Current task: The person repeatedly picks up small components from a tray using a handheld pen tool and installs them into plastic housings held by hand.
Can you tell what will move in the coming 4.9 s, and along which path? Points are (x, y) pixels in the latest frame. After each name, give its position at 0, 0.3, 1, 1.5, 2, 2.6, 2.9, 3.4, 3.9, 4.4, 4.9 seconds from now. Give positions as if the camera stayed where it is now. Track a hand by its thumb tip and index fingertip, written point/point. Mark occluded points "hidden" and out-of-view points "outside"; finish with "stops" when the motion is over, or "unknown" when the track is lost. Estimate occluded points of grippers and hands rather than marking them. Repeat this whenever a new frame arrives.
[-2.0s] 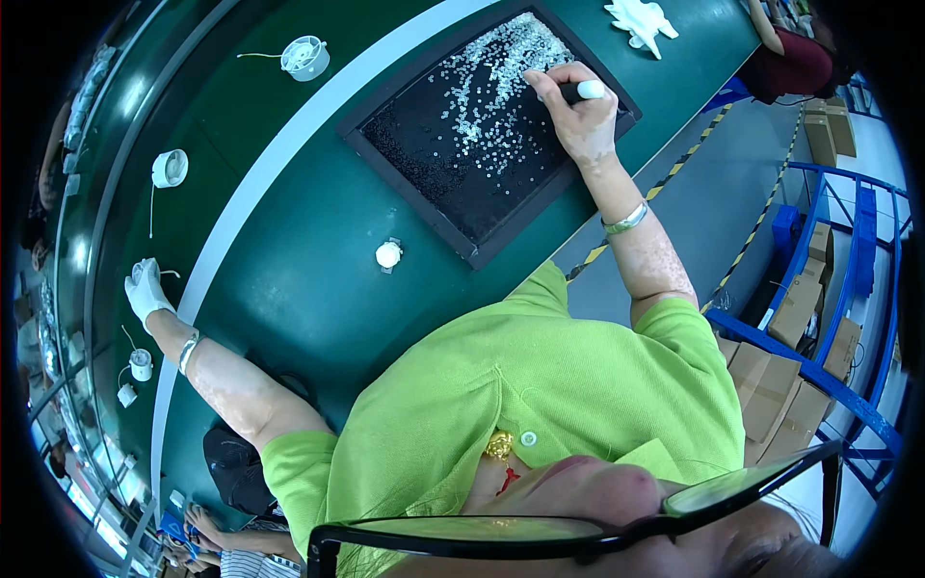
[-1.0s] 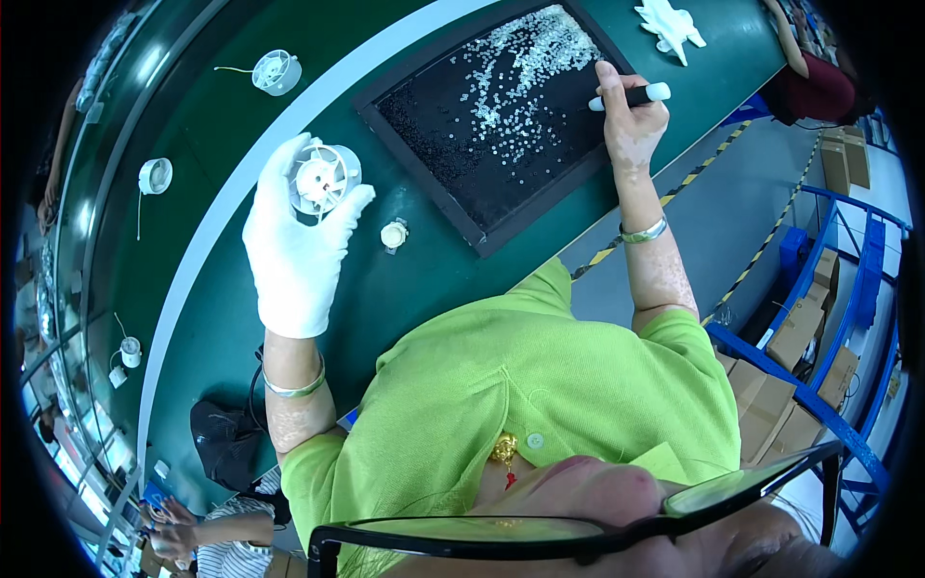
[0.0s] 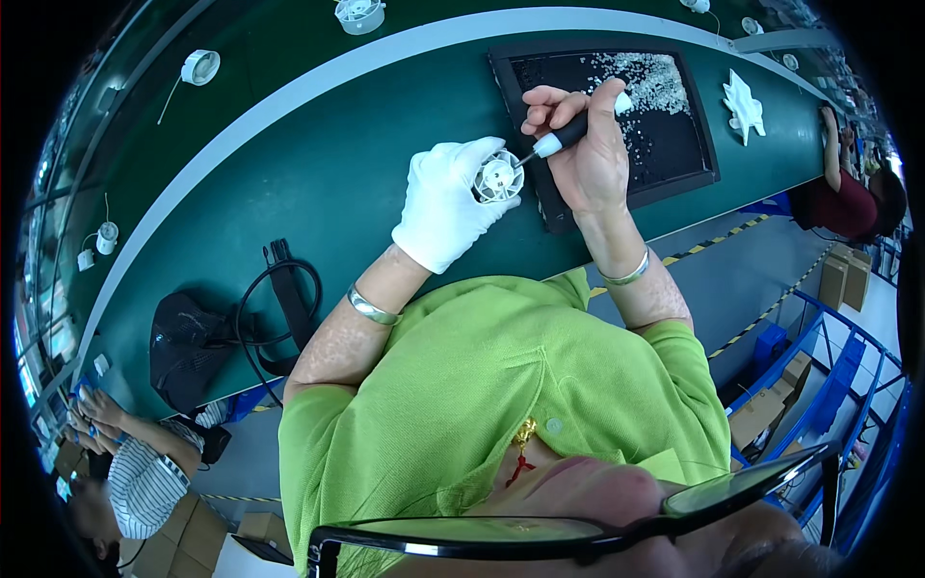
black and white pen tool: (574, 129) (568, 129) (563, 140) (532, 177) (665, 150) (725, 164) (691, 132) (686, 131) (692, 136) (687, 132) (692, 120)
white round plastic housing with wire: (497, 176) (495, 175) (492, 179) (489, 189) (437, 119) (156, 102) stops
white round plastic housing with wire: (358, 13) (358, 13) (358, 13) (358, 13) (358, 13) (246, 69) (198, 106) (274, 15) (406, 128) (418, 125) (474, 177)
left hand: (509, 201)/(501, 148) (505, 200)/(494, 149) (507, 193)/(496, 149) (502, 192)/(496, 168) (487, 123)/(432, 88) outside (229, 90)/(197, 88) outside (461, 130)/(418, 75) (467, 129)/(436, 78) (503, 194)/(488, 140)
right hand: (627, 88)/(561, 125) (613, 85)/(563, 120) (547, 122)/(530, 155) (477, 158)/(497, 177) (705, 130)/(639, 153) (729, 143)/(715, 141) (677, 110)/(670, 114) (662, 107)/(659, 112) (678, 110)/(670, 118) (667, 109)/(663, 113) (718, 107)/(681, 107)

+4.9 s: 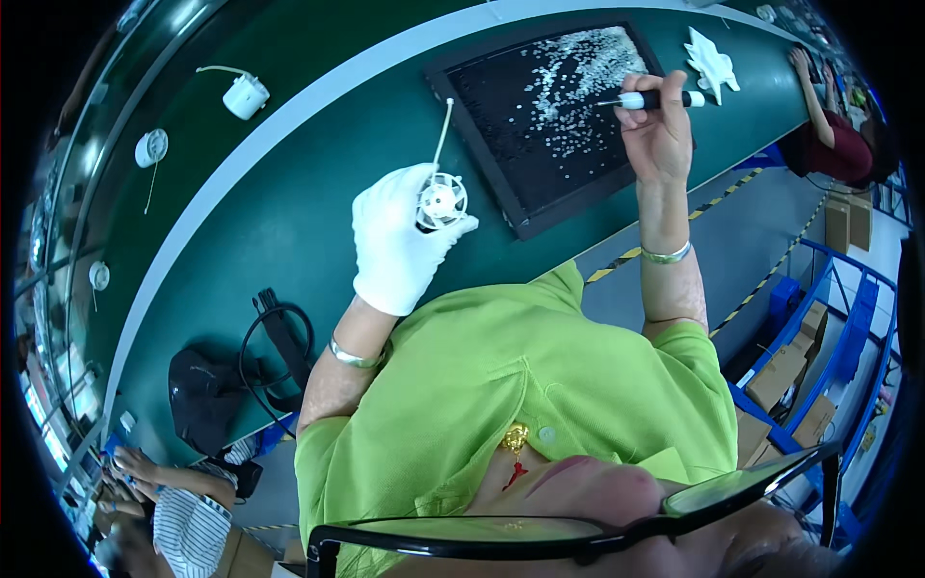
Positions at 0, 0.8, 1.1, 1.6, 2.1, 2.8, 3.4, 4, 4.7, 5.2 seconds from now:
black and white pen tool: (658, 100) (501, 146) (480, 176) (446, 210) (689, 111) (658, 106) (655, 103) (646, 101) (668, 100) (678, 102)
white round plastic housing with wire: (441, 201) (434, 207) (430, 213) (411, 211) (228, 103) (179, 146) (141, 189) stops
left hand: (464, 222)/(434, 171) (469, 210)/(444, 172) (463, 211)/(443, 184) (459, 216)/(444, 202) (248, 88)/(184, 101) (259, 22)/(199, 32) (389, 59)/(351, 42) stops
right hand: (684, 79)/(642, 88) (526, 108)/(483, 155) (454, 163)/(459, 193) (392, 198)/(431, 208) (723, 95)/(664, 91) (635, 85)/(629, 86) (639, 78)/(628, 94) (620, 80)/(617, 91) (683, 81)/(648, 86) (695, 86)/(664, 87)

